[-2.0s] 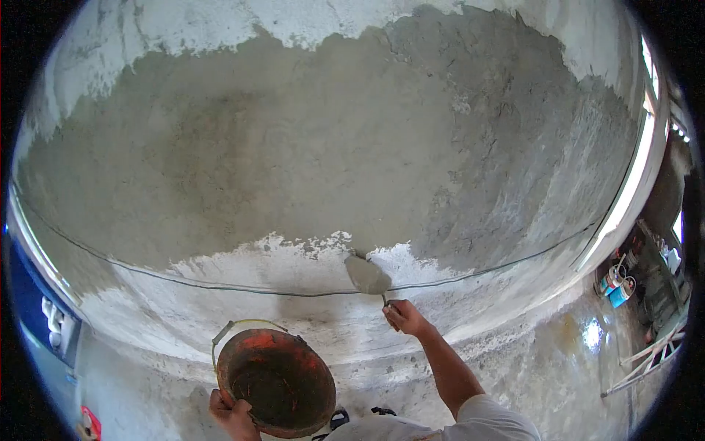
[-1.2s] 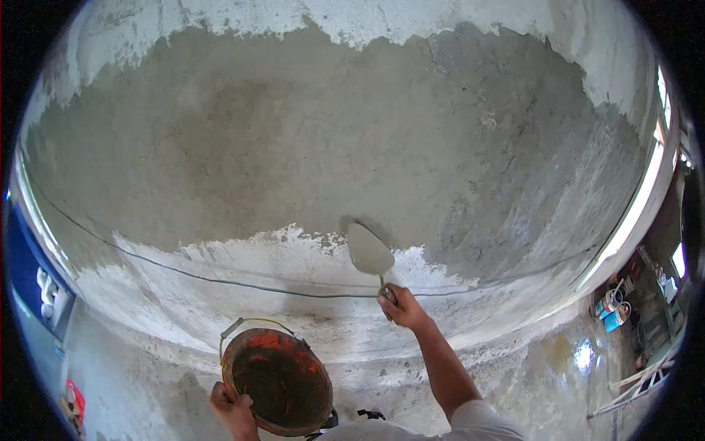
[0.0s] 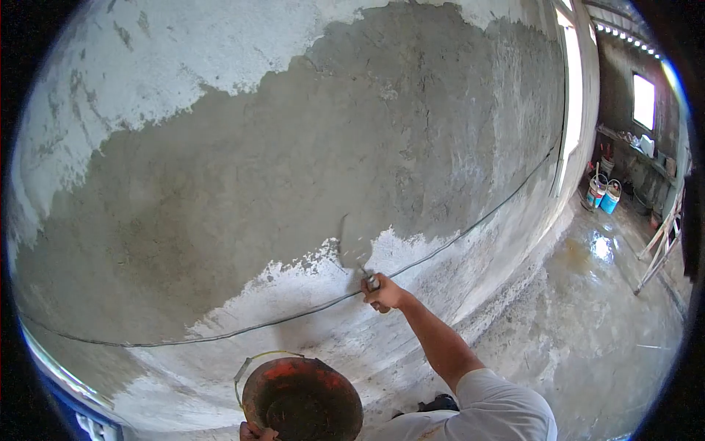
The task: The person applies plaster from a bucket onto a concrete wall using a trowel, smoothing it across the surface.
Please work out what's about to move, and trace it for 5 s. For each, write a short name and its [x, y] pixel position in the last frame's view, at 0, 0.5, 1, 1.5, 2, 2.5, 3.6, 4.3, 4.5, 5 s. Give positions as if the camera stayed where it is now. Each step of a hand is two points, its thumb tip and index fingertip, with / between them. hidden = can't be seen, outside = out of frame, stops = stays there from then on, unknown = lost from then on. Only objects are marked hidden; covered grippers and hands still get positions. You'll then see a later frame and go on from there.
orange plaster bucket: [302, 404] [295, 416] [327, 407] [385, 379] [394, 362] [353, 383] [294, 409] [313, 390] [329, 374] [343, 379]
pointed metal trowel: [356, 246] [371, 228] [370, 293] [408, 355] [418, 362] [344, 375] [309, 425] [339, 378] [357, 348] [348, 255]
left hand: [272, 429]/[262, 434] outside [306, 438]/[294, 438] [364, 412]/[350, 414] [379, 398]/[374, 405] [329, 410]/[318, 415] [277, 428]/[267, 432] [291, 421]/[276, 425] [303, 408]/[289, 413] [326, 418]/[311, 426]
right hand: [366, 301]/[371, 296] [379, 288]/[383, 284] [406, 319]/[406, 315] [453, 348]/[456, 338] [452, 335]/[441, 331] [377, 362]/[368, 353] [336, 432]/[332, 424] [389, 380]/[385, 363] [405, 346]/[401, 331] [378, 286]/[383, 295]

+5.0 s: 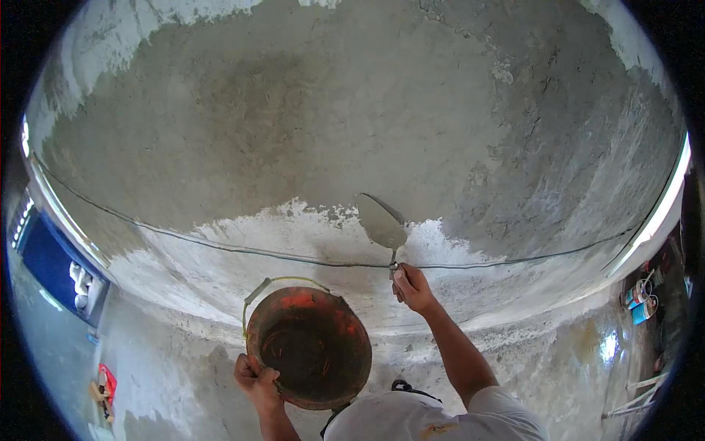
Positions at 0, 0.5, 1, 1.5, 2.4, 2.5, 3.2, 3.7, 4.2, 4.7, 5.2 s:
orange plaster bucket: [308, 347] [283, 357] [282, 362] [278, 366] [274, 374] [276, 375] [272, 377] [280, 364] [322, 362] [384, 347] [406, 352]
pointed metal trowel: [383, 225] [396, 240] [405, 254] [363, 247] [392, 218] [386, 228] [371, 242] [327, 349] [347, 373] [403, 366] [427, 364]
left hand: [272, 374]/[255, 374] [253, 384]/[236, 384] [249, 385]/[233, 384] [246, 390]/[230, 389] [248, 398]/[230, 397] [248, 399]/[230, 398] [242, 400]/[227, 398] [250, 376]/[243, 377] [287, 366]/[281, 366] [349, 360]/[336, 361] [374, 353]/[361, 359]
right hand: [396, 273]/[397, 283] [387, 291]/[396, 296] [396, 304]/[402, 304] [379, 295]/[385, 293] [385, 283]/[391, 285] [385, 285]/[390, 286] [382, 293]/[386, 289] [353, 377]/[366, 376] [367, 402]/[376, 397] [429, 386]/[423, 378] [452, 386]/[444, 377]

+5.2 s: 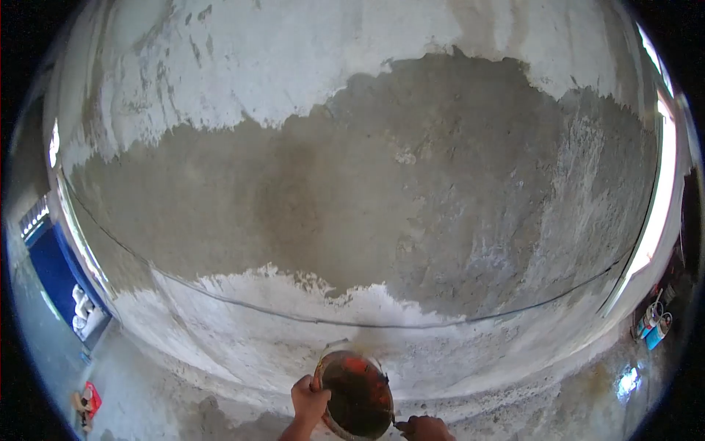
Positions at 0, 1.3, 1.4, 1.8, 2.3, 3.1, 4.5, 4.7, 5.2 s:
orange plaster bucket: [355, 395] [261, 400] [257, 397] [269, 394] [288, 402] [287, 385] [252, 378] [255, 386] [247, 390]
pointed metal trowel: [381, 411] [289, 417] [287, 408] [278, 383] [276, 410] [317, 373] [337, 270] [340, 256] [339, 246]
left hand: [326, 392]/[313, 394] [234, 398]/[223, 394] [229, 394]/[218, 390] [236, 392]/[223, 387] [255, 396]/[242, 391] [248, 382]/[234, 378] [222, 379]/[210, 376] [223, 384]/[210, 382] [220, 394]/[206, 391]
right hand: [406, 433]/[399, 425] outside/[313, 437] [317, 438]/[316, 431] [318, 404]/[314, 390] [312, 422]/[298, 410] [359, 402]/[361, 384] [350, 321]/[353, 319] [350, 304]/[354, 304] [347, 301]/[353, 299]

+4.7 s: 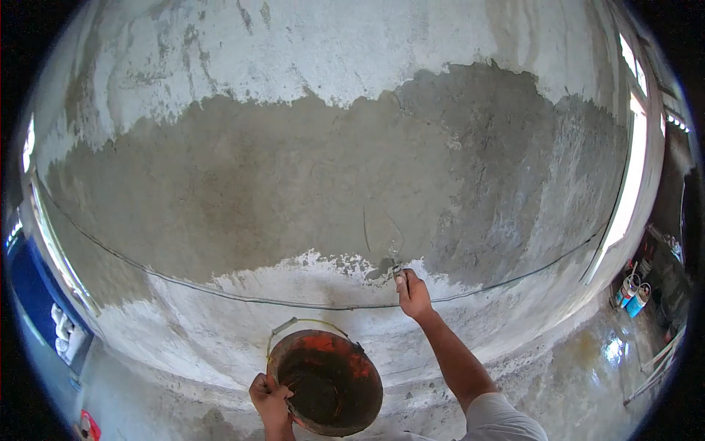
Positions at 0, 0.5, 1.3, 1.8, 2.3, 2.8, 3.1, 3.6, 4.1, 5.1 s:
orange plaster bucket: [325, 381] [313, 390] [342, 382] [378, 375] [415, 366] [427, 365] [416, 368] [364, 376] [350, 373] [380, 358]
pointed metal trowel: [383, 236] [384, 226] [411, 269] [401, 386] [418, 391] [431, 371] [418, 384] [382, 384] [360, 396] [435, 308]
left hand: [286, 391]/[271, 392] [282, 403]/[265, 404] [307, 393]/[293, 395] [348, 382]/[337, 382] [389, 381]/[380, 382] [406, 387]/[399, 392] [395, 387]/[389, 390] [334, 395]/[325, 399] [330, 387]/[321, 389] [347, 375]/[338, 377]
right hand: [399, 280]/[400, 280] [398, 277]/[400, 276] [427, 308]/[431, 307] [445, 389]/[446, 383] [460, 395]/[457, 387] [457, 369]/[453, 359] [437, 391]/[430, 383] [427, 384]/[417, 379] [388, 402]/[378, 396] [443, 344]/[450, 338]

